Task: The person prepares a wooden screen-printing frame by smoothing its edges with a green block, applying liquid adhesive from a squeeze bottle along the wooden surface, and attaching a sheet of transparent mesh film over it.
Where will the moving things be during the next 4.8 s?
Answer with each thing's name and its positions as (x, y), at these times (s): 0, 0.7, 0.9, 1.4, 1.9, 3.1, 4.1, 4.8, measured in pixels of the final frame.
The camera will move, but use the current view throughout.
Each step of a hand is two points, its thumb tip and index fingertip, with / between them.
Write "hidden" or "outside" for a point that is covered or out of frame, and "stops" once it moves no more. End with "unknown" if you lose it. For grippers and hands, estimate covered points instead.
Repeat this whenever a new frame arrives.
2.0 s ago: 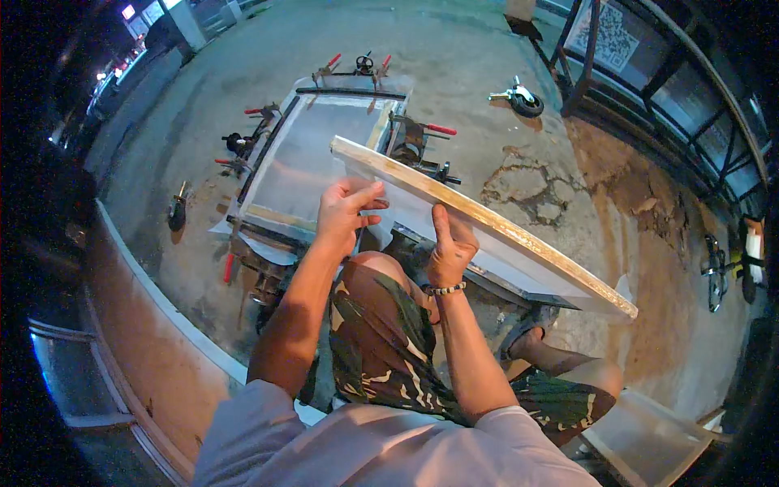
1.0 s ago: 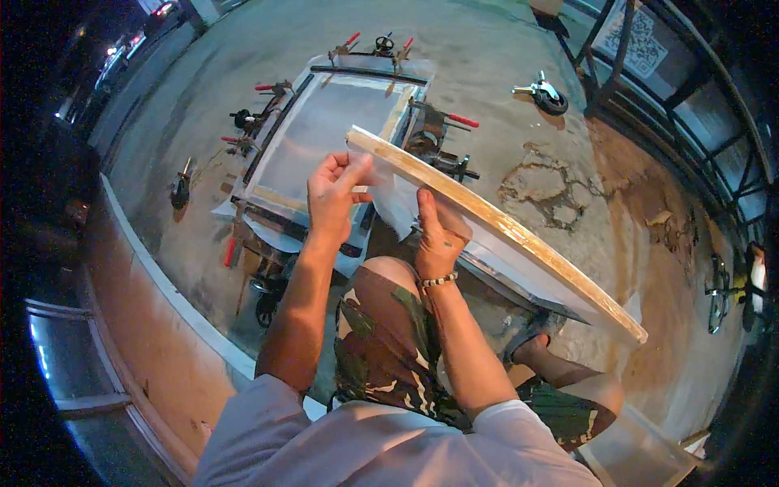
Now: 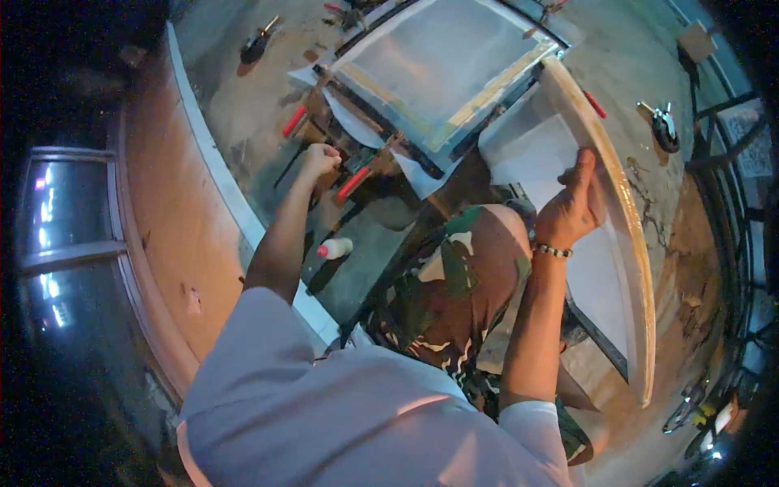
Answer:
wooden screen frame with mesh: (575, 237) (594, 241) (596, 247) (600, 253) (607, 277) (612, 294) (615, 330) (610, 298)
green block: (326, 170) (311, 94) (544, 86) (556, 51) (657, 222) (674, 294) (652, 402) (655, 316)
left hand: (337, 156)/(335, 155) (319, 102)/(313, 94) (540, 114)/(531, 69) (561, 72)/(552, 41) (651, 243)/(661, 209) (666, 306)/(687, 279) (644, 410)/(662, 393) (648, 332)/(660, 303)
right hand: (588, 157)/(573, 162) (579, 158)/(566, 168) (572, 156)/(564, 162) (569, 156)/(568, 157) (594, 231)/(588, 219) (588, 369)/(593, 360) (631, 397)/(630, 392) (629, 395)/(629, 393)

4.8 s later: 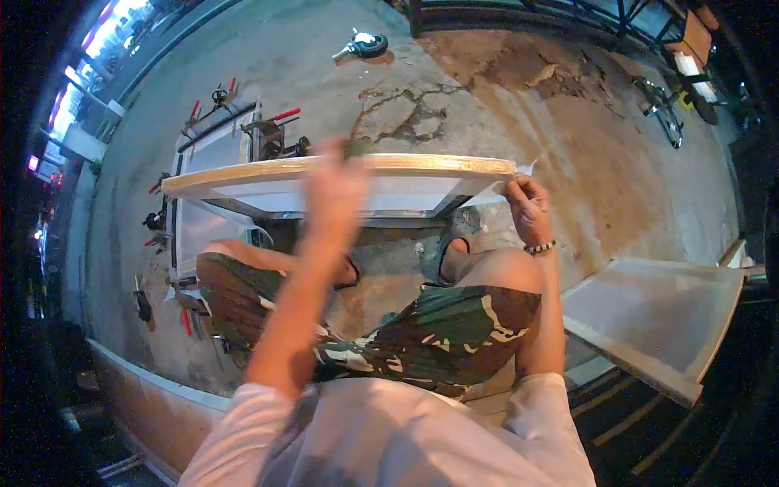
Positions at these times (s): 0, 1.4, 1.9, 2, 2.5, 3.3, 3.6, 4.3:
wooden screen frame with mesh: (347, 192) (325, 200) (320, 201) (323, 200) (319, 194) (314, 199) (338, 202) (330, 198)
green block: (352, 150) (154, 177) (136, 204) (119, 220) (491, 161) (498, 141) (182, 177) (122, 261)
left hand: (366, 161)/(343, 142) (164, 174)/(156, 171) (143, 202)/(133, 195) (124, 214)/(114, 210) (493, 174)/(487, 160) (503, 152)/(500, 148) (208, 172)/(200, 169) (122, 253)/(110, 249)
right hand: (511, 187)/(509, 187) (516, 182)/(513, 183) (526, 179)/(523, 178) (528, 179)/(524, 178) (526, 180)/(524, 180) (526, 178)/(521, 177) (530, 184)/(524, 183) (511, 192)/(509, 189)

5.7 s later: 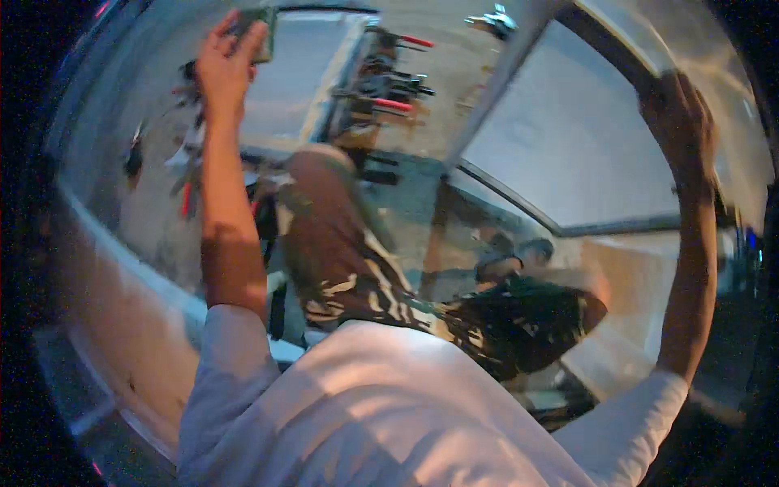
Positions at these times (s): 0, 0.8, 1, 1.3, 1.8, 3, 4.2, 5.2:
wooden screen frame with mesh: (572, 140) (493, 137) (490, 130) (511, 154) (563, 187) (488, 132) (519, 136) (566, 165)
green block: (254, 34) (238, 197) hidden hidden hidden hidden hidden hidden
squeeze bottle with red cap: (270, 280) (270, 280) (270, 280) (270, 280) (270, 280) (270, 280) hidden (713, 125)
left hand: (267, 27)/(246, 17) (242, 189)/(230, 185) (266, 116)/(249, 94) (470, 59)/(518, 0) outside (217, 270)/(220, 258) unknown
right hand: (660, 96)/(670, 86) (602, 114)/(613, 105) (592, 122)/(600, 114) (579, 134)/(594, 122) (692, 200)/(692, 190) (679, 178)/(677, 158) (681, 134)/(668, 126) (680, 141)/(664, 124)

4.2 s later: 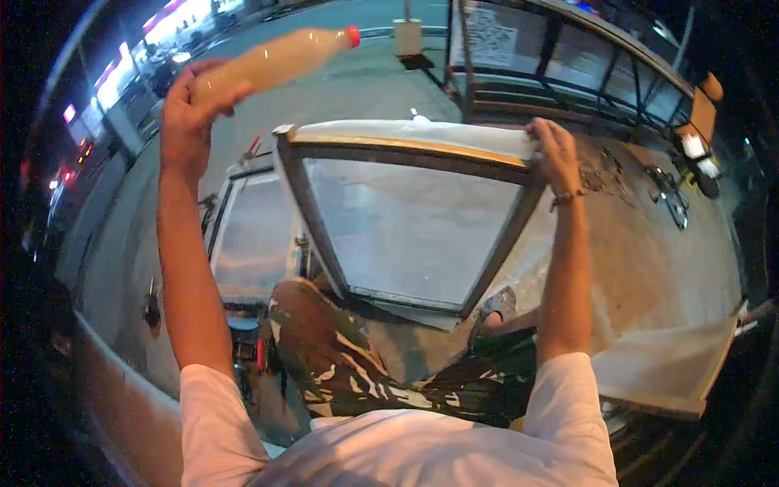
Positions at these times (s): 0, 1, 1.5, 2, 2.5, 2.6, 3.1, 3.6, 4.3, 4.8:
wooden screen frame with mesh: (408, 225) (438, 227) (440, 225) (444, 227) (435, 228) (433, 231) (420, 226) (404, 226) (398, 223) (398, 223)
squeeze bottle with red cap: (274, 63) (522, 95) (529, 93) (529, 90) (507, 77) (496, 73) (417, 60) (304, 70) (256, 82) (241, 110)
left hand: (232, 92)/(221, 70) (531, 88)/(516, 75) (536, 88)/(521, 70) (538, 91)/(525, 72) (515, 77)/(502, 51) (506, 75)/(491, 48) (428, 60)/(414, 45) (322, 67)/(310, 57) (278, 82)/(255, 69) (272, 130)/(256, 101)
right hand: (535, 122)/(526, 125) (531, 130)/(514, 129) (533, 128)/(517, 128) (537, 128)/(519, 128) (535, 132)/(517, 132) (535, 133)/(518, 133) (538, 134)/(522, 137) stops

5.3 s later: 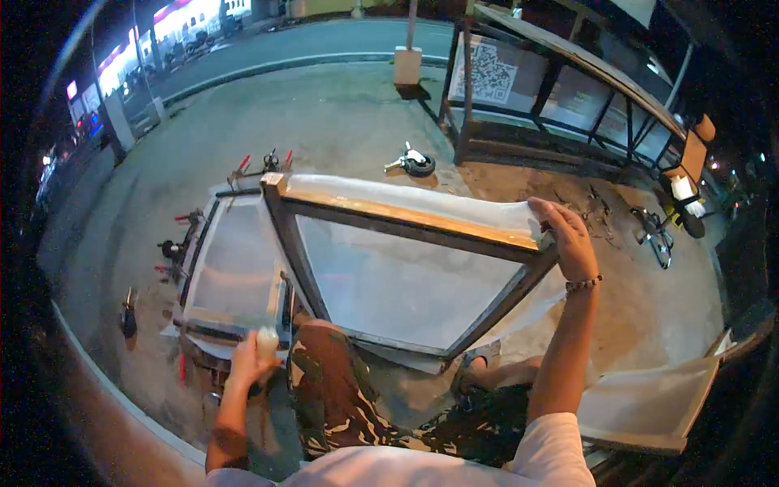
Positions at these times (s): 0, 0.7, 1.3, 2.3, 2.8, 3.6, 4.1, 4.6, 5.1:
wooden screen frame with mesh: (396, 280) (405, 272) (406, 270) (429, 293) (446, 300) (454, 304) (447, 307) (427, 304) (415, 296)
green block: hidden hidden hidden (377, 255) (524, 266) (499, 254) (488, 254) (275, 195) (274, 198)
squeeze bottle with red cap: (265, 345) (263, 438) stops
left hand: (281, 360)/(259, 336) (266, 447)/(267, 438) (255, 397)/(255, 400) (360, 262)/(352, 218) (522, 267)/(514, 239) (499, 255)/(486, 236) (487, 258)/(472, 239) (279, 195)/(270, 174) (278, 199)/(273, 175)
right hand: (547, 208)/(532, 207) (557, 220)/(554, 191) (568, 216)/(559, 193) (564, 225)/(547, 213) (557, 242)/(541, 220) (559, 247)/(547, 220) (559, 246)/(549, 214) stops

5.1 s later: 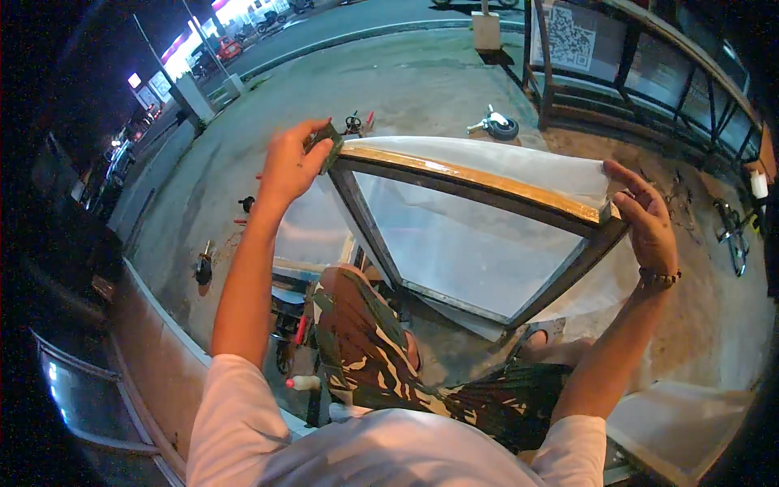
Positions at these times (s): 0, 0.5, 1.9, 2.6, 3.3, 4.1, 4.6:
wooden screen frame with mesh: (460, 243) (468, 247) (446, 245) (488, 239) (421, 253) (449, 262) (448, 266)
green block: (326, 145) (354, 158) (586, 218) (306, 321) hidden hidden hidden
left hand: (330, 145)/(326, 126) (363, 152)/(356, 141) (574, 221)/(564, 197) (301, 317)/(298, 318) (303, 125)/(324, 121) (313, 192)/(301, 161) (306, 192)/(305, 189)
right hand: (620, 198)/(610, 167) (620, 199)/(611, 168) (622, 193)/(613, 164) (659, 209)/(657, 180) (633, 227)/(631, 180) (606, 287)/(622, 258) (608, 255)/(582, 275)

